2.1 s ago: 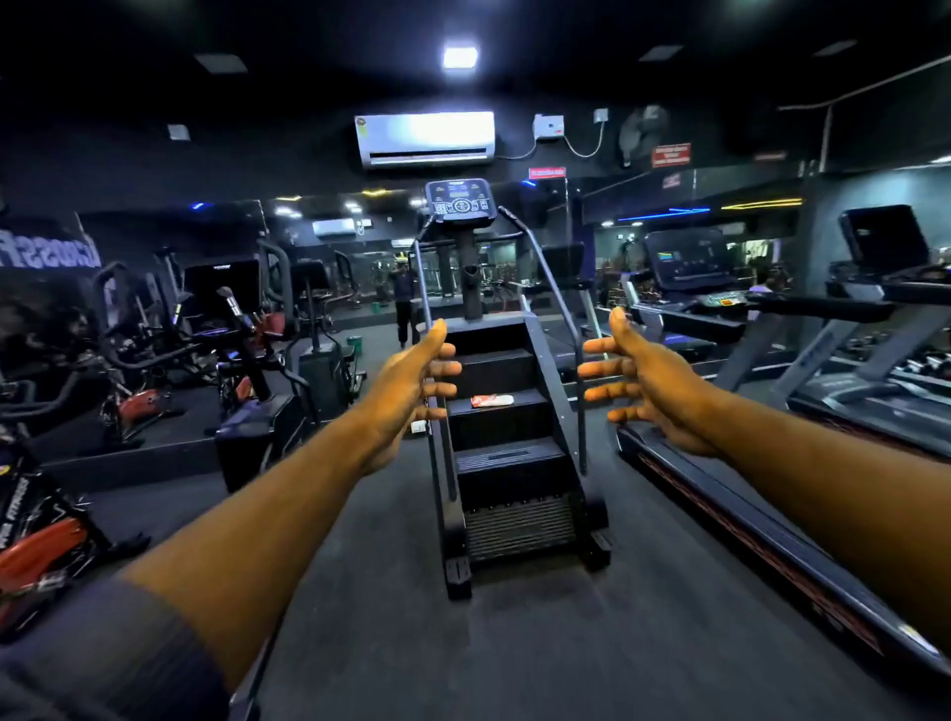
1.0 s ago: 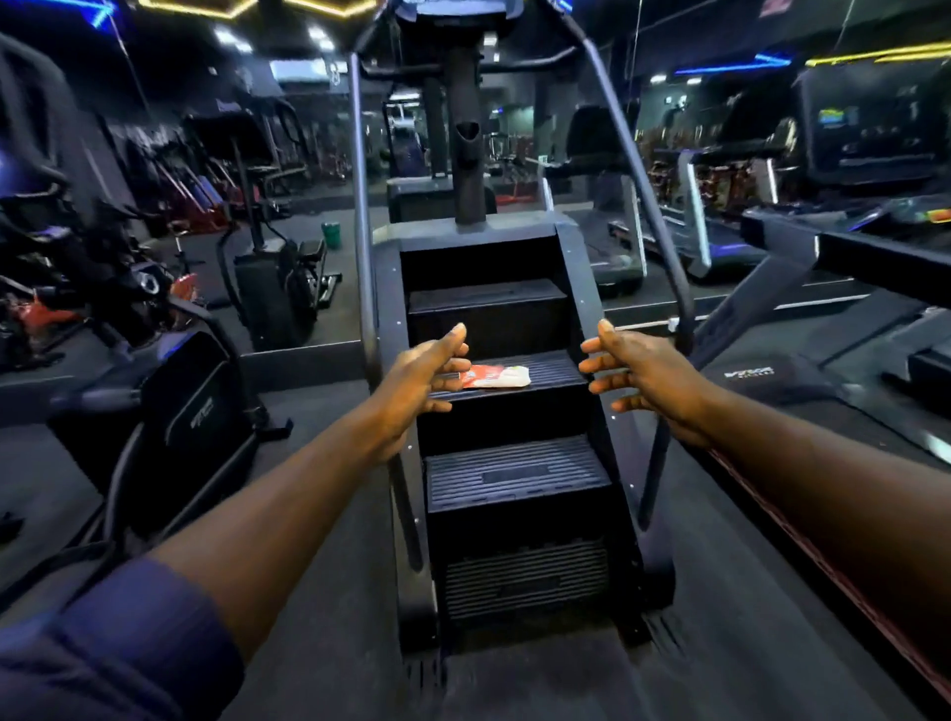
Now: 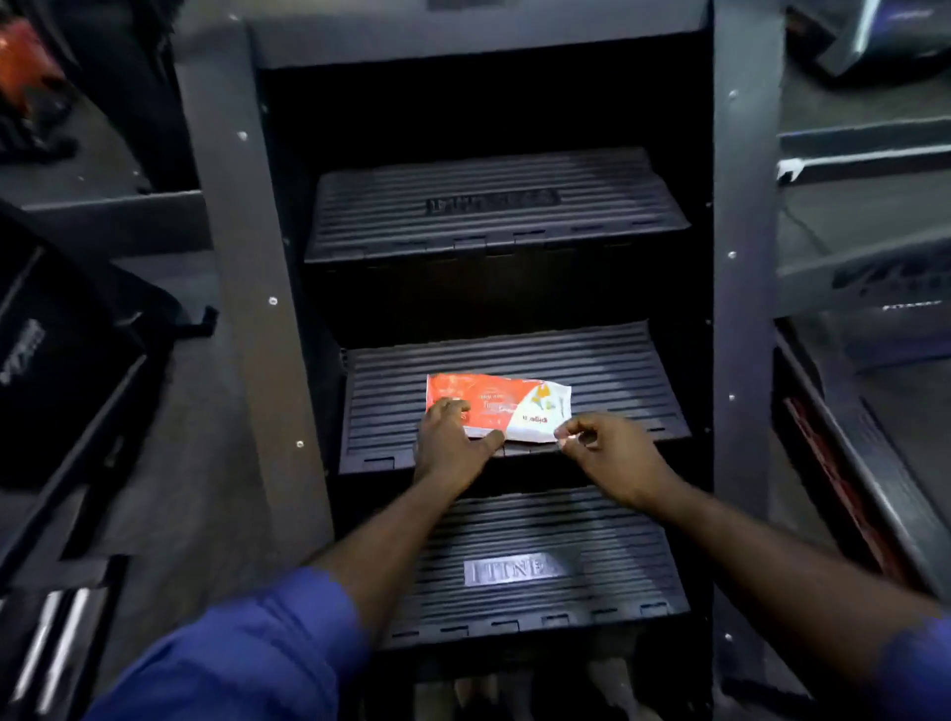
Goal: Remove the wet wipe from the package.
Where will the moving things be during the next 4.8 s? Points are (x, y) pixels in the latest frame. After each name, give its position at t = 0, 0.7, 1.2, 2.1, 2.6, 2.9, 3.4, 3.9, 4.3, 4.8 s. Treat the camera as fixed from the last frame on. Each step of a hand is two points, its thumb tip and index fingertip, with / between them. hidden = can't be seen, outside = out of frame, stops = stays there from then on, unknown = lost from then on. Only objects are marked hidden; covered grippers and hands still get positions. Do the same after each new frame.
white wet wipe: hidden hidden (480, 393) (546, 380) (553, 421) (538, 432) (537, 445) (552, 413) (548, 403) (539, 409)
left hand: (503, 430)/(466, 402) (482, 396)/(479, 404) (475, 401)/(475, 407) (477, 401)/(475, 403) (530, 445)/(522, 407) (521, 414)/(536, 412) (515, 428)/(511, 416) (557, 441)/(542, 428) (540, 426)/(540, 425) (523, 421)/(524, 420)
right hand: (562, 442)/(556, 439) (505, 394)/(496, 388) (493, 411)/(490, 403) (574, 352)/(573, 352) (566, 382)/(570, 386) (566, 404)/(561, 400) (566, 436)/(572, 409) (562, 430)/(569, 390) (547, 425)/(564, 378) (551, 420)/(561, 367)

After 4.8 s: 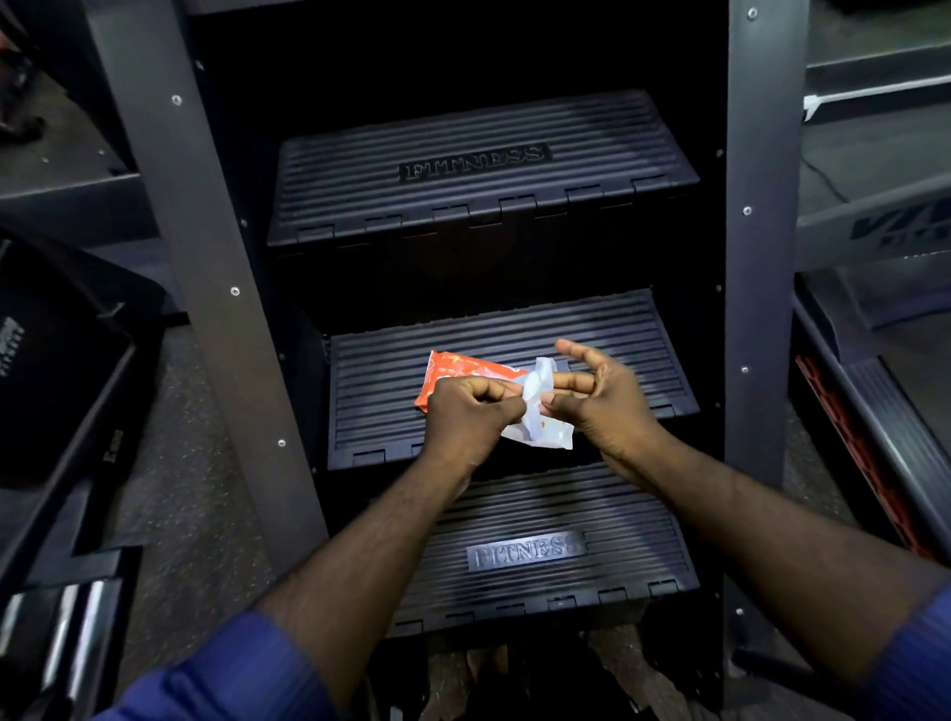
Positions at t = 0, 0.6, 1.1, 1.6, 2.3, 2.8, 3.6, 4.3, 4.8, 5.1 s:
white wet wipe: (535, 397) (531, 395) (573, 431) (590, 433) (510, 364) hidden hidden (582, 446) (714, 629) outside
left hand: (517, 411)/(518, 411) (418, 370)/(430, 379) (470, 364)/(487, 359) (506, 399)/(492, 379) (475, 380)/(473, 390) (470, 380)/(469, 387) (462, 372)/(459, 380) (515, 421)/(515, 387) (717, 611)/(704, 599) outside
right hand: (548, 408)/(557, 348) (628, 407)/(616, 387) (565, 392)/(556, 397) (557, 384)/(560, 375) (510, 383)/(508, 371) (495, 401)/(486, 384) (485, 392)/(482, 377) (566, 399)/(549, 383) (758, 626)/(752, 546) outside

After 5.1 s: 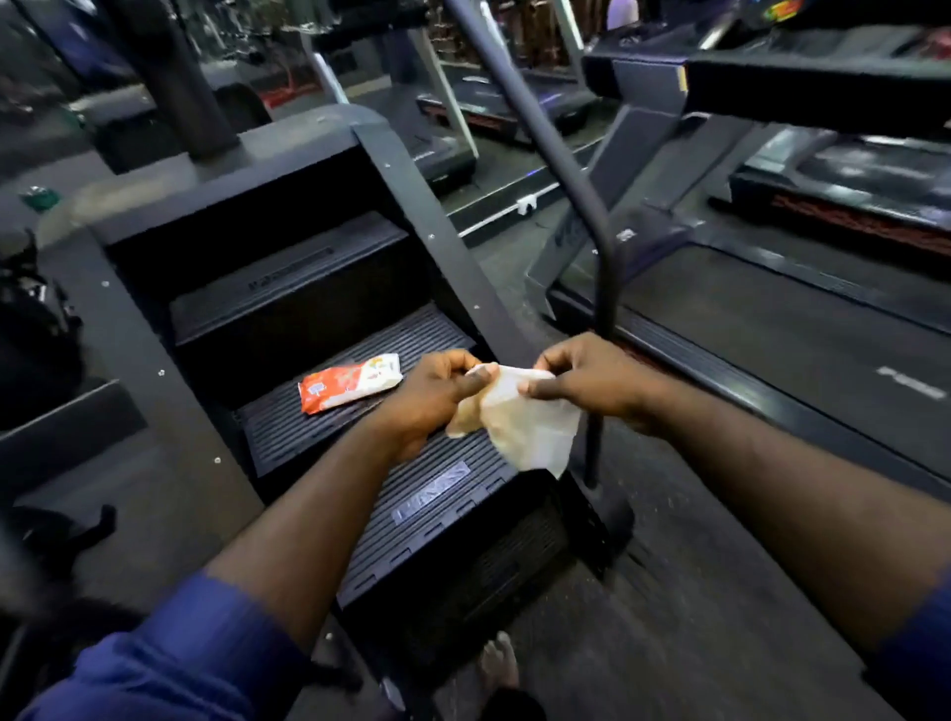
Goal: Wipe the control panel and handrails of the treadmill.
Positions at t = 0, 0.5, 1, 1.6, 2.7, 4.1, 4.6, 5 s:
white wet wipe: (523, 419) outside hidden hidden outside outside outside outside
left hand: (495, 372)/(491, 386) (921, 474)/(893, 481) unknown
right hand: (521, 392)/(538, 399) outside unknown

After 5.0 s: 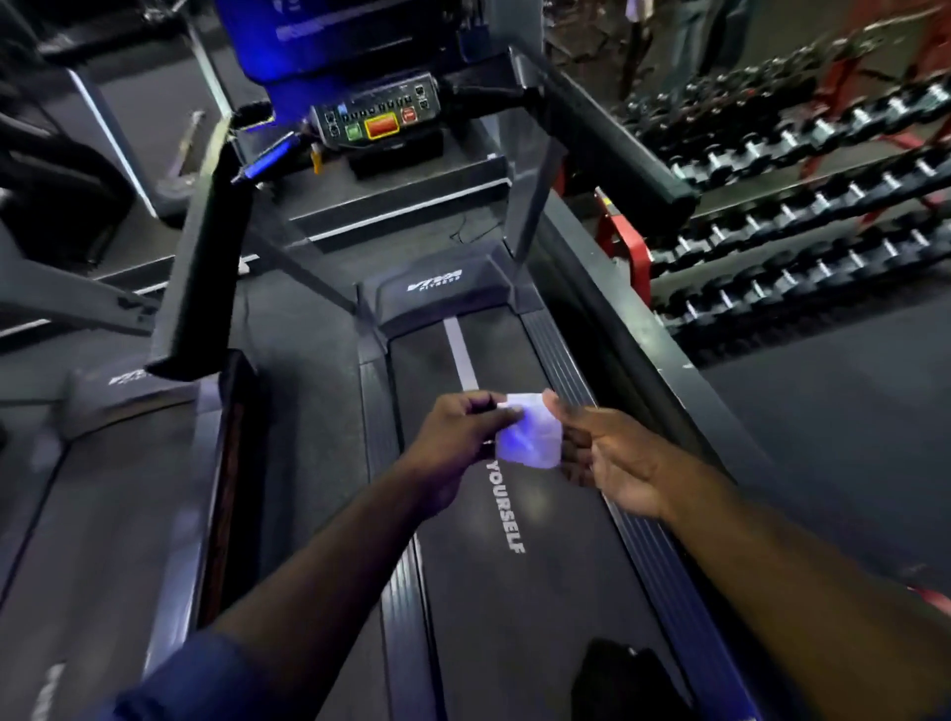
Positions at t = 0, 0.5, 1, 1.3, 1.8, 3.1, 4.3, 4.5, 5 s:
white wet wipe: (529, 430) (435, 191) (417, 73) (461, 44) (509, 23) (501, 25) (507, 34) (502, 28) (491, 42)
left hand: (520, 416)/(523, 418) (401, 174)/(402, 179) (373, 63)/(371, 65) (414, 36)/(412, 36) (466, 61)/(461, 65) (470, 73)/(456, 86) stops
right hand: (542, 403)/(531, 421) (429, 159)/(434, 175) (423, 57)/(421, 65) (468, 24)/(465, 29) (510, 14)/(506, 25) (489, 36)/(492, 25) (492, 47)/(502, 36) (483, 41)/(495, 33) (488, 55)/(486, 37)

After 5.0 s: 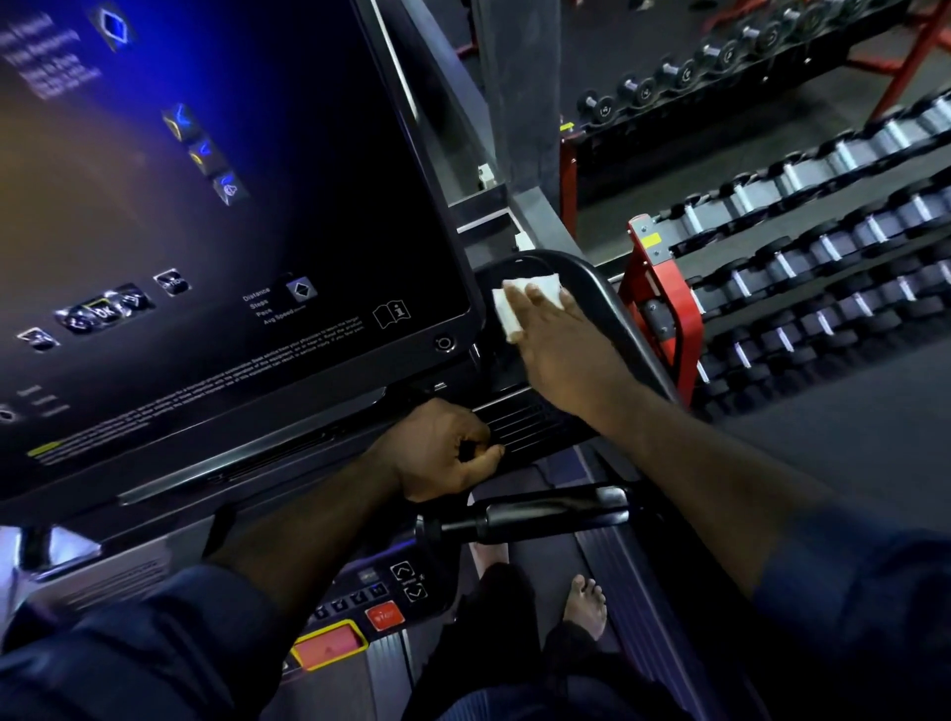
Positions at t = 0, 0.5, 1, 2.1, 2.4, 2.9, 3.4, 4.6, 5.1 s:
white wet wipe: (529, 303) (562, 304) (565, 271) (601, 303) (572, 270) (628, 343) (625, 349) (686, 441) (658, 379)
left hand: (500, 443)/(472, 458) (500, 442)/(475, 454) (552, 376)/(556, 353) (565, 373)/(560, 344) (566, 374)/(559, 344) (568, 373)/(560, 345) (572, 381)/(563, 349) (607, 533)/(597, 485) (613, 538)/(590, 483)
right hand: (525, 338)/(515, 288) (540, 331)/(537, 294) (566, 291)/(551, 250) (603, 338)/(591, 292) (575, 290)/(561, 250) (621, 370)/(611, 329) (622, 379)/(612, 338) (677, 450)/(683, 407) (652, 395)/(659, 353)

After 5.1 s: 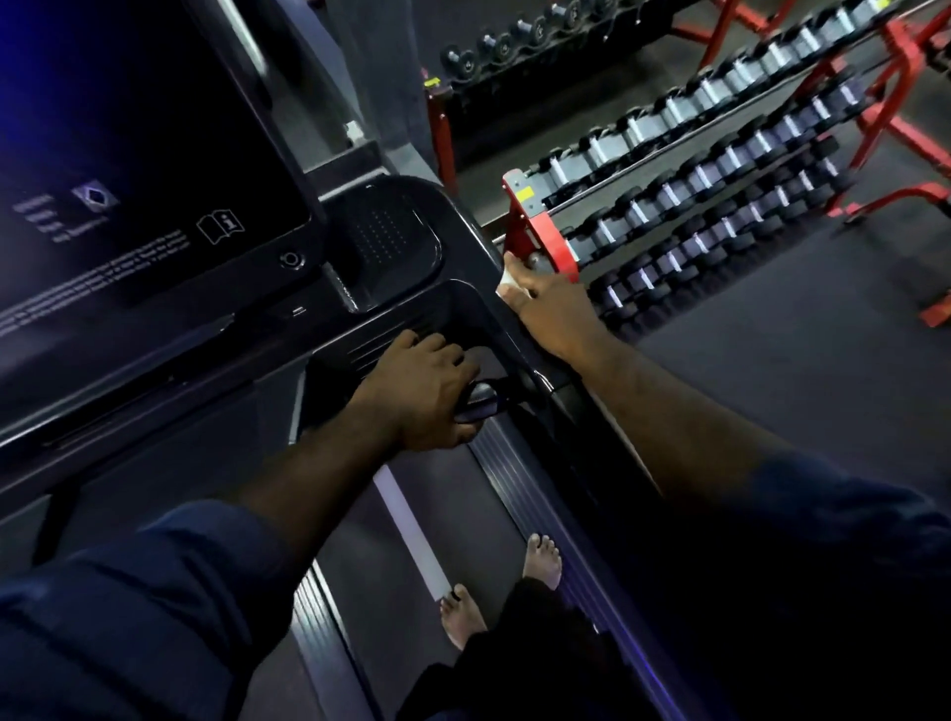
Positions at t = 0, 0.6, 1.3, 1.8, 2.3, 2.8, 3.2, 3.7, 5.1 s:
white wet wipe: (510, 281) (470, 227) (465, 260) (479, 311) (482, 340) (358, 364) (336, 351) (347, 378) hidden
left hand: (482, 423)/(462, 385) (482, 423)/(455, 393) (479, 419)/(449, 397) (455, 430)/(424, 398) (380, 444)/(349, 424) (310, 386)/(288, 383) (310, 380)/(287, 384) (309, 379)/(292, 384) (325, 379)/(297, 393)
right hand: (505, 295)/(510, 259) (469, 249)/(457, 221) (472, 299)/(449, 258) (520, 374)/(508, 348) (513, 378)/(512, 360) (417, 391)/(353, 375) (391, 389)/(331, 362) (398, 391)/(362, 389) (484, 362)/(494, 359)

